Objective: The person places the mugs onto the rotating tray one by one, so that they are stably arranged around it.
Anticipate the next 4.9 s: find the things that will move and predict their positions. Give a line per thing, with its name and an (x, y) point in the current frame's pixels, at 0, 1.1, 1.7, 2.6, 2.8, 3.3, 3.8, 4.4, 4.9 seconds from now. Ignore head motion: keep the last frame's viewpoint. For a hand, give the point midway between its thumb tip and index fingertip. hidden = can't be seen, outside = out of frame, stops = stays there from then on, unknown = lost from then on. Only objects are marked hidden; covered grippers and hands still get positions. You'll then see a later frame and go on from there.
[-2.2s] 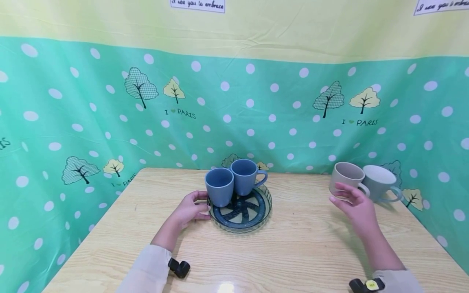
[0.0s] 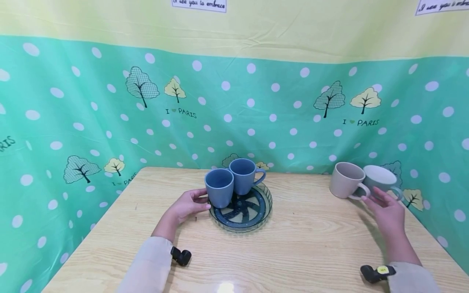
pinkish beige mug: (347, 180) (347, 180) (346, 179) (341, 176) (340, 176) (334, 174) (329, 174) (323, 173) (316, 173)
right hand: (368, 193) (363, 191) (362, 191) (358, 189) (357, 189) (353, 188) (347, 187) (340, 188) (335, 188)

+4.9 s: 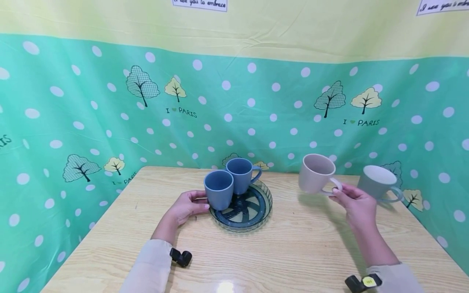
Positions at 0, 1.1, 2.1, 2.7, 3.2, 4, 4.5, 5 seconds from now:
pinkish beige mug: (317, 173) (302, 176) (284, 179) (276, 179) (271, 177) (262, 176) (258, 181) (257, 182)
right hand: (335, 188) (320, 191) (301, 191) (293, 191) (288, 189) (277, 189) (272, 193) (271, 195)

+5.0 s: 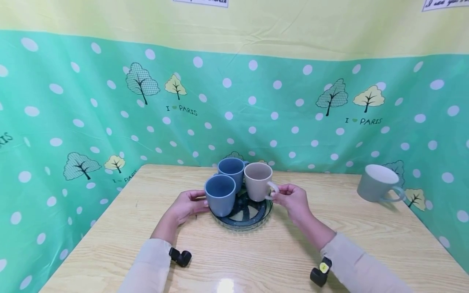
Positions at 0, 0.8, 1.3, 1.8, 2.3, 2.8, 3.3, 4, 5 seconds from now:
right hand: (272, 194) (273, 189) (274, 186) (280, 186) (291, 187) (295, 187) (299, 188) (308, 188) (324, 190)

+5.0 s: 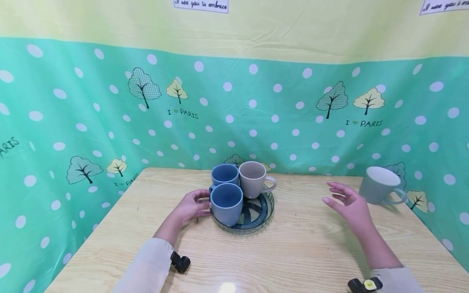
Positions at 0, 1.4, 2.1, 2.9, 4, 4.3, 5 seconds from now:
right hand: (325, 192) (361, 191) (377, 196) (399, 197) (406, 197) (405, 197) (399, 195)

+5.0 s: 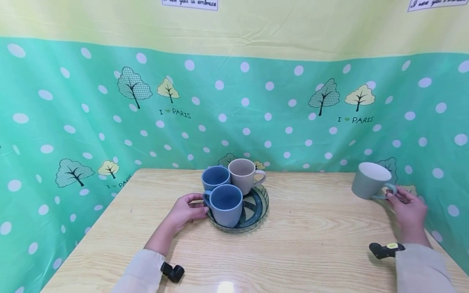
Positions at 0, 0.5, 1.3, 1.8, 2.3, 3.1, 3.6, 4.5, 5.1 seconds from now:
green mug with white inside: (372, 181) (372, 181) (365, 179) (359, 178) (355, 179) (347, 179) (340, 178) (323, 177) (307, 178)
right hand: (390, 190) (389, 192) (383, 191) (378, 190) (374, 194) (365, 195) (359, 194) (342, 194) (327, 195)

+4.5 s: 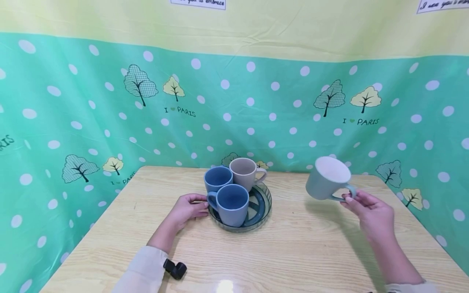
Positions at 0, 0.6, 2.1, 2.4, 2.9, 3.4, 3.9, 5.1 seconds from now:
green mug with white inside: (328, 178) (313, 179) (286, 179) (281, 179) (275, 181) (267, 181) (262, 183) (259, 185)
right hand: (347, 196) (331, 196) (301, 193) (297, 195) (288, 196) (280, 195) (274, 199) (266, 205)

